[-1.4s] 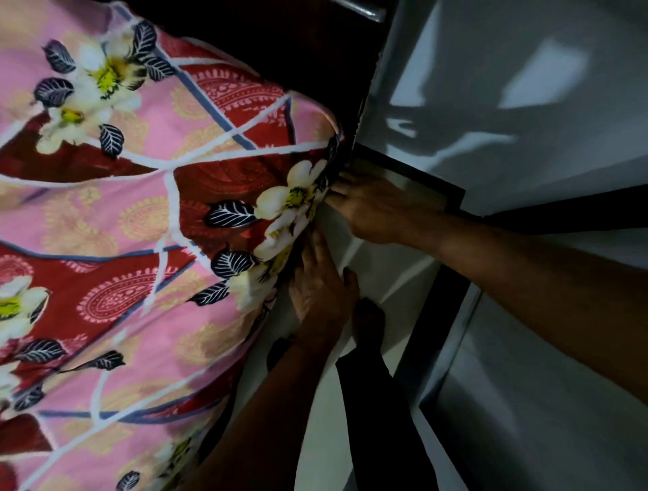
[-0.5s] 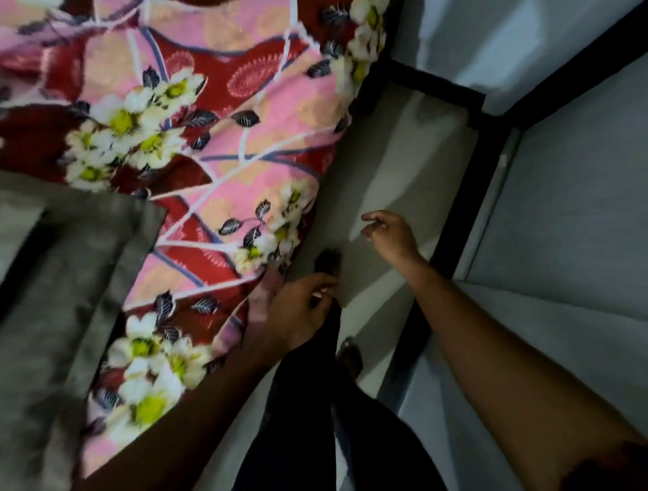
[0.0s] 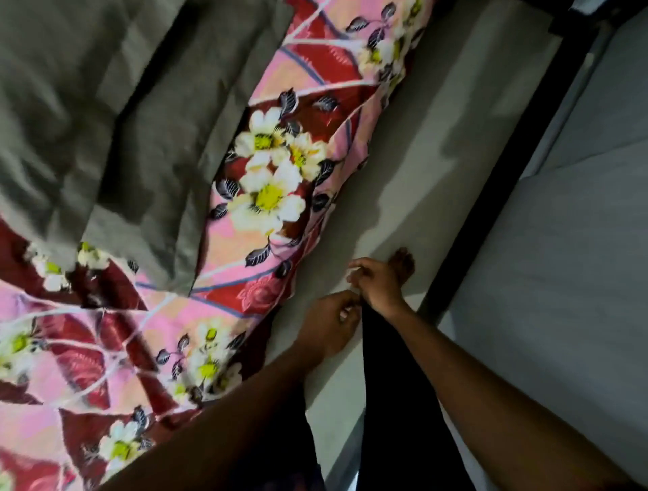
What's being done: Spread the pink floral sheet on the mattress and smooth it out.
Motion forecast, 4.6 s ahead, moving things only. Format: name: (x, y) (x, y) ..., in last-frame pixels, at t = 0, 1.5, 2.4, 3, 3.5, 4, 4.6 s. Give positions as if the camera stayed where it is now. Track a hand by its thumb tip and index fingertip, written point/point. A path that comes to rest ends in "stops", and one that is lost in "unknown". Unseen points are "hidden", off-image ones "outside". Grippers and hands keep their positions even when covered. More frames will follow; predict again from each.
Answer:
pink floral bed sheet: (218, 258) (54, 482) outside outside outside outside outside
left hand: (353, 310)/(362, 306) outside outside outside unknown
right hand: (353, 276)/(343, 272) (187, 462)/(197, 448) outside outside outside outside outside

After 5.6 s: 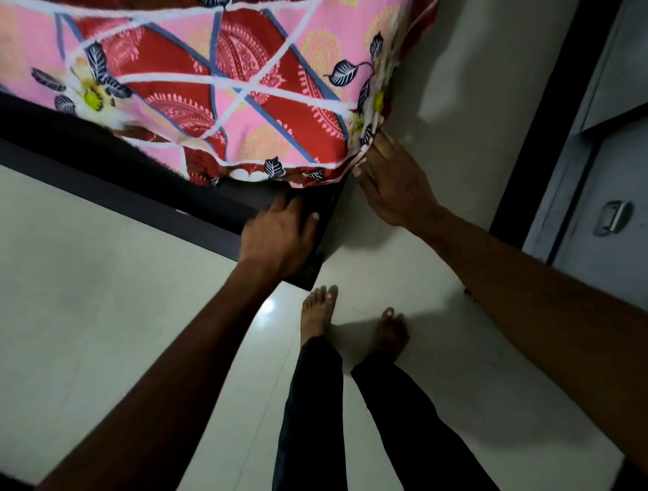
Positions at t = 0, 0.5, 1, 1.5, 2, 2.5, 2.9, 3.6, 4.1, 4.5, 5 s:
pink floral bed sheet: (223, 76) (236, 76) (268, 88) (266, 84) (268, 83) (261, 69) (258, 63) (263, 54) (270, 48) (269, 42) (271, 49)
left hand: (314, 214)/(301, 200) (378, 217)/(351, 173) (381, 196)/(350, 165) (405, 198)/(366, 158) (400, 172)/(357, 147) (405, 169)/(360, 137) (405, 148)/(360, 131) (430, 123)/(383, 92) (435, 111)/(389, 75) (425, 115)/(387, 76) (432, 109)/(386, 75)
right hand: (359, 165)/(363, 141) (360, 167)/(364, 159) (384, 167)/(367, 146) (370, 150)/(371, 149) (399, 151)/(369, 135) (398, 133)/(378, 137) (412, 104)/(397, 98) (422, 96)/(397, 81) (433, 73)/(401, 68) (437, 77)/(407, 62) (422, 72)/(398, 67)

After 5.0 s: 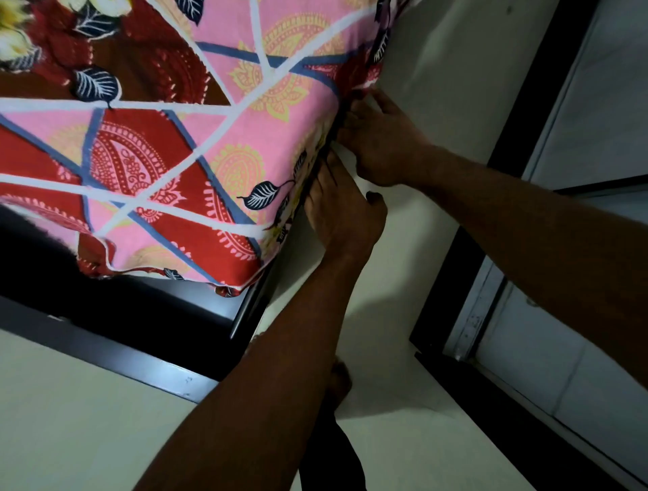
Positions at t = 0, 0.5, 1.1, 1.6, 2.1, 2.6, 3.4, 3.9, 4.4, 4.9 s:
pink floral bed sheet: (177, 127) (182, 116) (155, 100) (142, 105) (79, 77) (80, 69) (122, 87) (134, 85) (134, 76) (143, 76)
left hand: (370, 192)/(322, 152) (365, 190)/(325, 152) (348, 238)/(314, 182) (331, 278)/(309, 222) (243, 335)/(253, 309) (76, 266)/(98, 240) (102, 254)/(125, 215) (145, 267)/(157, 228) (153, 292)/(173, 256) (107, 288)/(135, 264)
right hand: (357, 162)/(338, 139) (352, 167)/(342, 153) (365, 170)/(352, 151) (342, 205)/(324, 173) (272, 307)/(262, 296) (81, 279)/(118, 264) (113, 274)/(157, 250) (130, 281)/(149, 250) (175, 285)/(198, 272) (143, 281)/(168, 252)

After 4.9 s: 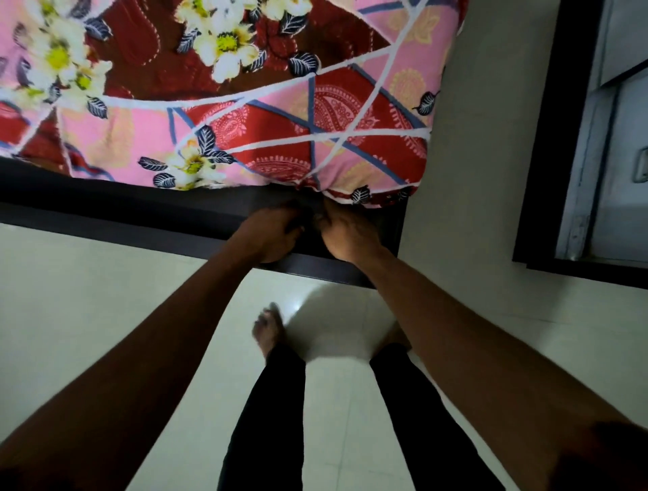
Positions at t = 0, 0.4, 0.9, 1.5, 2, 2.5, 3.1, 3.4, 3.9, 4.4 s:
pink floral bed sheet: (233, 96) (247, 60) (247, 60) (247, 60) outside outside outside (11, 76) (8, 85) (7, 82)
left hand: (300, 229)/(305, 214) (116, 244)/(135, 242) outside outside outside outside outside outside outside outside
right hand: (321, 220)/(325, 201) (187, 247)/(193, 239) outside outside outside outside outside outside outside outside

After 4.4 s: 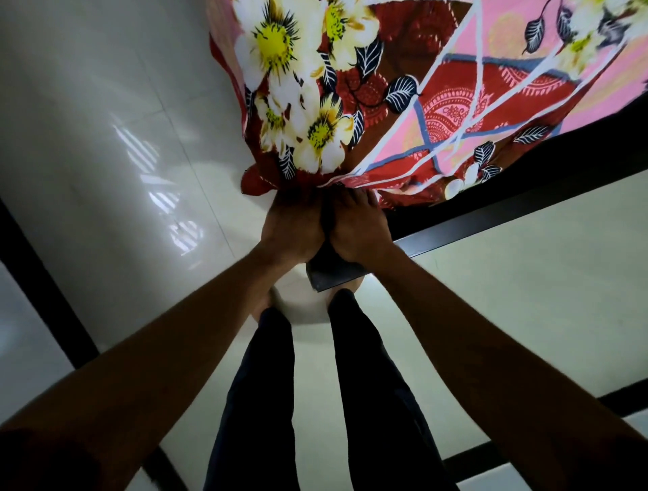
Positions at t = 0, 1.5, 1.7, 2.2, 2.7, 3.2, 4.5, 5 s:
pink floral bed sheet: (405, 86) (401, 83) (398, 83) (393, 80) (401, 77) (398, 80) (399, 79) outside
left hand: (323, 214)/(317, 194) (359, 208)/(341, 187) (359, 199)/(341, 188) (355, 192)/(337, 180) (307, 237)/(300, 199) (265, 205)/(258, 184) (271, 200)/(290, 185) (217, 170)/(235, 163)
right hand: (329, 220)/(330, 195) (368, 187)/(374, 161) (377, 194)/(374, 168) (371, 188)/(366, 164) (336, 199)/(334, 175) (295, 203)/(296, 198) (284, 210)/(295, 196) (257, 237)/(257, 222)

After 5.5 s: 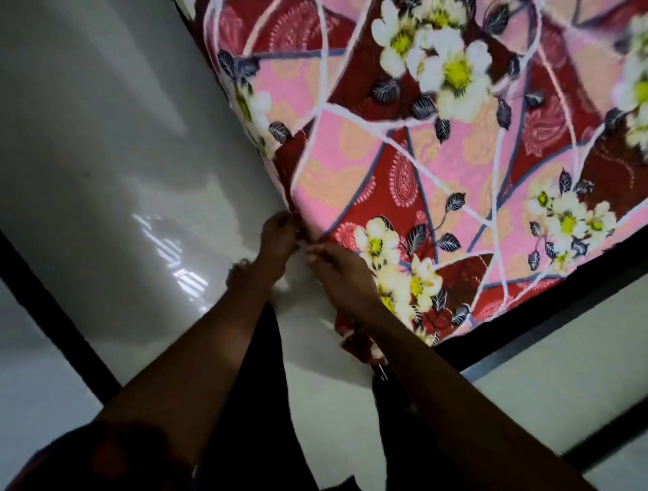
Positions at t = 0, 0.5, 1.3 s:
pink floral bed sheet: (456, 152) (346, 33) outside
left hand: (298, 212)/(302, 219) (222, 156)/(237, 162) outside
right hand: (313, 258)/(304, 251) (220, 110)/(210, 92) outside

